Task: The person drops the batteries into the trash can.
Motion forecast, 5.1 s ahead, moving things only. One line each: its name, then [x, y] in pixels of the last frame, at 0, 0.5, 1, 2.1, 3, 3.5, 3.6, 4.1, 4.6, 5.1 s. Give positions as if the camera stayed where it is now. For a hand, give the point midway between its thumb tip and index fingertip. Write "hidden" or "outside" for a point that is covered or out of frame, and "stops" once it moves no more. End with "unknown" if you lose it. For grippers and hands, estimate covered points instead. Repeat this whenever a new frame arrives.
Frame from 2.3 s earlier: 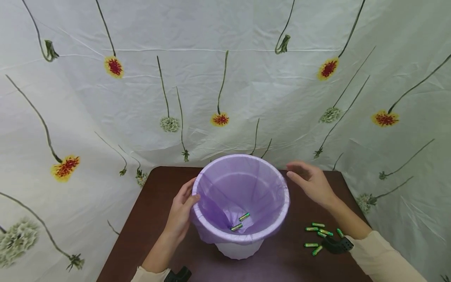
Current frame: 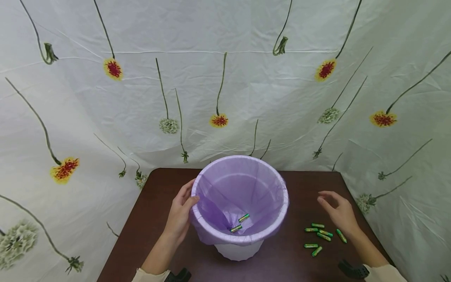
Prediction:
green and gold battery: [342, 236] [342, 236] [342, 236] [341, 235] [342, 232] [340, 226] [339, 225] [335, 218] [332, 209] [326, 202]
right hand: [309, 195] [316, 204] [325, 213] [333, 233] [334, 231] [330, 226] [330, 224] [325, 217] [320, 209] [314, 201]

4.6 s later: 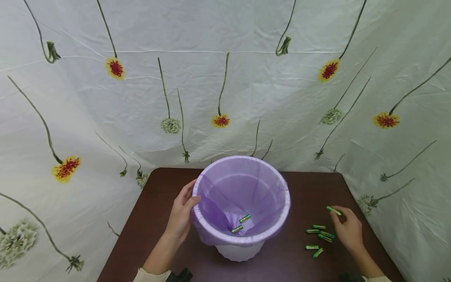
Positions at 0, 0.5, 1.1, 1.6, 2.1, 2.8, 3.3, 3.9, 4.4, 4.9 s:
green and gold battery: [334, 211] [328, 204] [324, 195] [319, 190] [314, 183] [295, 172] [276, 169] [251, 178] [236, 220] [236, 220]
right hand: [322, 210] [316, 202] [310, 195] [304, 189] [300, 183] [282, 173] [262, 171] [244, 162] [250, 158] [274, 164]

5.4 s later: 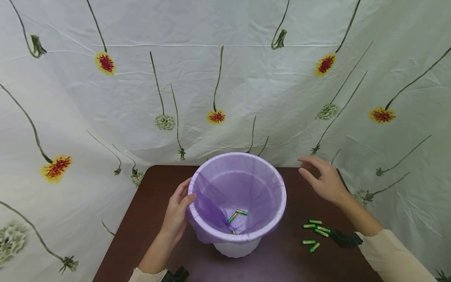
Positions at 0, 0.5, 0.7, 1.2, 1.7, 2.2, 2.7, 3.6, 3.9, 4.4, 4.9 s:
green and gold battery: [323, 230] [323, 230] [323, 230] [323, 230] [323, 230] [323, 230] [322, 230] [323, 229] [325, 224] [324, 213] [320, 201]
right hand: [290, 166] [299, 175] [304, 179] [311, 195] [315, 211] [319, 228] [318, 231] [316, 232] [318, 226] [318, 213] [314, 201]

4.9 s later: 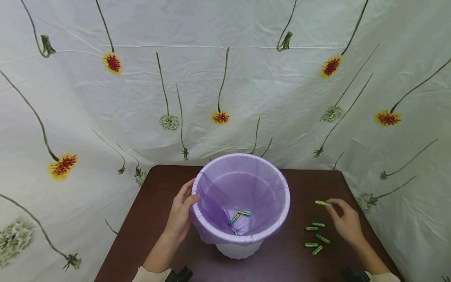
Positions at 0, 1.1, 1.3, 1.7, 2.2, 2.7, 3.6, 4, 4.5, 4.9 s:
green and gold battery: [323, 204] [307, 181] [302, 178] [283, 171] [257, 162] [247, 181] [229, 216] stops
right hand: [318, 203] [302, 180] [296, 178] [278, 171] [252, 162] [246, 157] [275, 168] [285, 174] [291, 179] [301, 186]

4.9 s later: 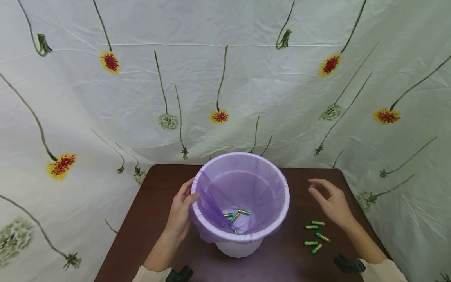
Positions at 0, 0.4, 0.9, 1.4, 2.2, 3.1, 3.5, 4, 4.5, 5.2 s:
green and gold battery: [323, 237] [323, 237] [323, 237] [323, 237] [322, 237] [327, 235] [327, 227] [322, 216] [318, 205] [308, 181]
right hand: [301, 185] [305, 191] [308, 201] [313, 216] [316, 240] [319, 235] [319, 226] [315, 215] [311, 204] [300, 180]

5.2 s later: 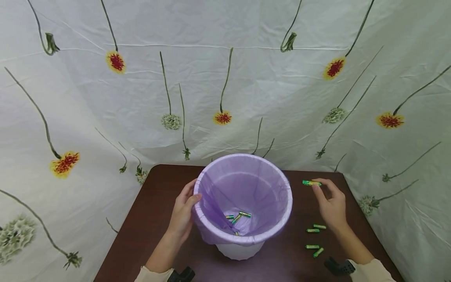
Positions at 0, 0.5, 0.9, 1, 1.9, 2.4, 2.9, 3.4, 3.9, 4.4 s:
green and gold battery: [311, 183] [299, 169] [280, 160] [274, 158] [245, 226] stops
right hand: [303, 183] [291, 169] [271, 161] [266, 159] [275, 160] [290, 170] [305, 181] [315, 196] [316, 215] [310, 225]

